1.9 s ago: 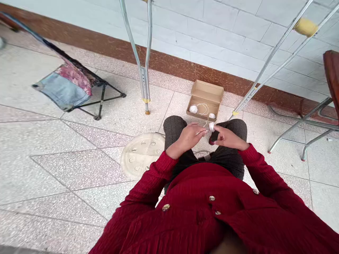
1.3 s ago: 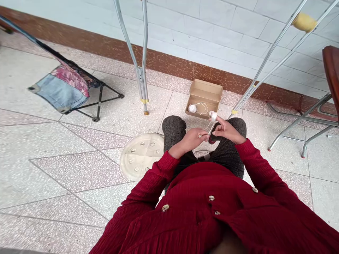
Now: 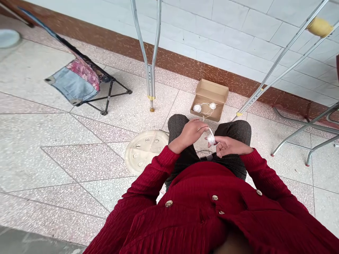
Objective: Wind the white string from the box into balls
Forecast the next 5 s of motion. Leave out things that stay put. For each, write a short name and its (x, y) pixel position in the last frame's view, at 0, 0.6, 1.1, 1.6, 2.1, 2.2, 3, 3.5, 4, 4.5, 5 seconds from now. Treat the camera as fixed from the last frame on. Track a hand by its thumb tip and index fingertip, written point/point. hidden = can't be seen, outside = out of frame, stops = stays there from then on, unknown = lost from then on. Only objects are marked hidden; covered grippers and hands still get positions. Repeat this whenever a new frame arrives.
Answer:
white string ball: (211, 140) (213, 131) (211, 135) (213, 131) (215, 122) (214, 125) (215, 131) (215, 129) (217, 131) (220, 120) (218, 127)
left hand: (209, 128)/(208, 133) (208, 126)/(207, 131) (208, 126)/(206, 132) (209, 126)/(207, 133) (210, 130)/(210, 132) (207, 127)/(208, 129) (214, 133)/(217, 125) (214, 128)/(214, 127) (206, 128)/(202, 133) (219, 137)/(214, 144) (216, 130)/(214, 138)
right hand: (217, 156)/(207, 143) (217, 153)/(208, 138) (216, 152)/(209, 141) (216, 148)/(209, 135) (213, 139)/(210, 123) (213, 142)/(209, 128) (216, 133)/(212, 135) (216, 129)/(216, 126) (218, 131)/(218, 130) (222, 121)/(222, 120) (223, 129)/(224, 127)

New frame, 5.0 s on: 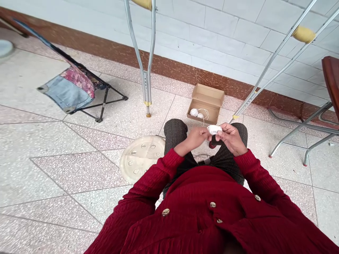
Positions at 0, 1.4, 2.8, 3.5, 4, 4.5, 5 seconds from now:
white string ball: (213, 130) (213, 132) (210, 134) (212, 128) (204, 138) (211, 123) (206, 136)
left hand: (212, 133)/(211, 141) (209, 138)/(207, 145) (207, 132)/(205, 140) (207, 136)/(204, 144) (203, 130)/(201, 135) (206, 142)/(202, 148) (204, 130)/(203, 136)
right hand: (218, 132)/(219, 130) (211, 134)/(214, 132) (213, 138)/(214, 135) (215, 129)/(216, 127) (206, 141)/(208, 138) (210, 126)/(213, 121) (211, 139)/(210, 132)

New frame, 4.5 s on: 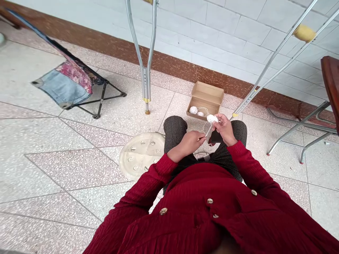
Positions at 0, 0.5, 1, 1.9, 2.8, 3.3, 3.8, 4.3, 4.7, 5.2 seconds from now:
white string ball: (212, 119) (208, 132) (205, 136) (208, 131) (213, 119) (213, 122) (208, 136) (207, 139) (213, 126) (210, 129)
left hand: (207, 138)/(203, 144) (205, 126)/(204, 132) (204, 129)/(201, 133) (205, 124)/(204, 130) (209, 133)/(206, 139) (208, 127)/(206, 134) (206, 129)/(203, 136) (208, 130)/(206, 136) (209, 129)/(208, 137) (206, 128)/(205, 132)
right hand: (211, 122)/(214, 118) (212, 134)/(212, 128) (205, 140)/(207, 134) (211, 138)/(213, 131) (213, 122)/(218, 118) (215, 126)/(218, 121) (211, 140)/(212, 134) (209, 142)/(211, 137) (216, 129)/(217, 124) (210, 132)/(212, 128)

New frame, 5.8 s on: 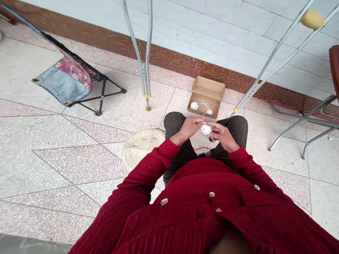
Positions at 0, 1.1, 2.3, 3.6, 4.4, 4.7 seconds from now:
white string ball: (206, 130) (208, 130) (216, 115) (207, 139) (206, 136) (211, 130)
left hand: (206, 123)/(204, 128) (205, 123)/(203, 129) (207, 136)/(202, 143) (206, 131)/(205, 135) (205, 127)/(203, 133) (206, 130)/(203, 138)
right hand: (207, 134)/(207, 125) (207, 135)/(209, 128) (215, 120)/(219, 115) (207, 145)/(209, 138) (205, 144)/(209, 137) (210, 137)/(211, 123)

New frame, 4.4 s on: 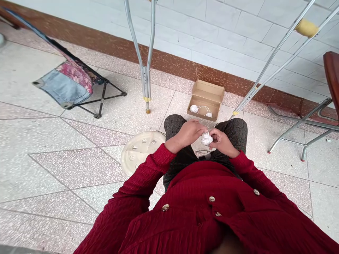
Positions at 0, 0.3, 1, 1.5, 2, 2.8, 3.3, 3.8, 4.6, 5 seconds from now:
white string ball: (207, 138) (212, 132) (204, 138) (218, 120) (221, 118) (211, 130) (214, 130) (213, 131) (219, 117) (207, 142)
left hand: (206, 129)/(204, 135) (206, 132)/(204, 140) (206, 129)/(204, 134) (208, 139)/(205, 145) (209, 140)/(207, 148) (206, 137)/(201, 144) (209, 135)/(207, 145) (206, 132)/(205, 140) (211, 139)/(207, 149) (205, 137)/(202, 143)
right hand: (206, 146)/(210, 139) (211, 139)/(212, 125) (203, 144)/(206, 137) (216, 124)/(222, 120) (220, 123)/(225, 118) (212, 135)/(214, 130) (213, 136)/(215, 130) (214, 135)/(210, 125) (219, 120)/(224, 117) (208, 147)/(209, 139)

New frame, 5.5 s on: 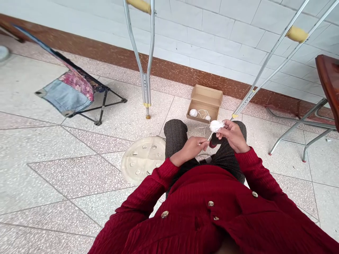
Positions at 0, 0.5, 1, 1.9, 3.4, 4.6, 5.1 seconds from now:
white string ball: (216, 126) (204, 150) (219, 122) (214, 126) (215, 127) (237, 127) (302, 146)
left hand: (210, 143)/(205, 152) (203, 138)/(200, 145) (209, 143)/(203, 152) (210, 140)/(207, 148) (205, 130)/(203, 138) (199, 125)/(198, 130) unknown
right hand: (217, 129)/(220, 125) (206, 157)/(206, 147) (217, 127)/(223, 121) (215, 129)/(216, 120) (216, 131)/(214, 122) (236, 133)/(234, 119) (309, 143)/(286, 129)

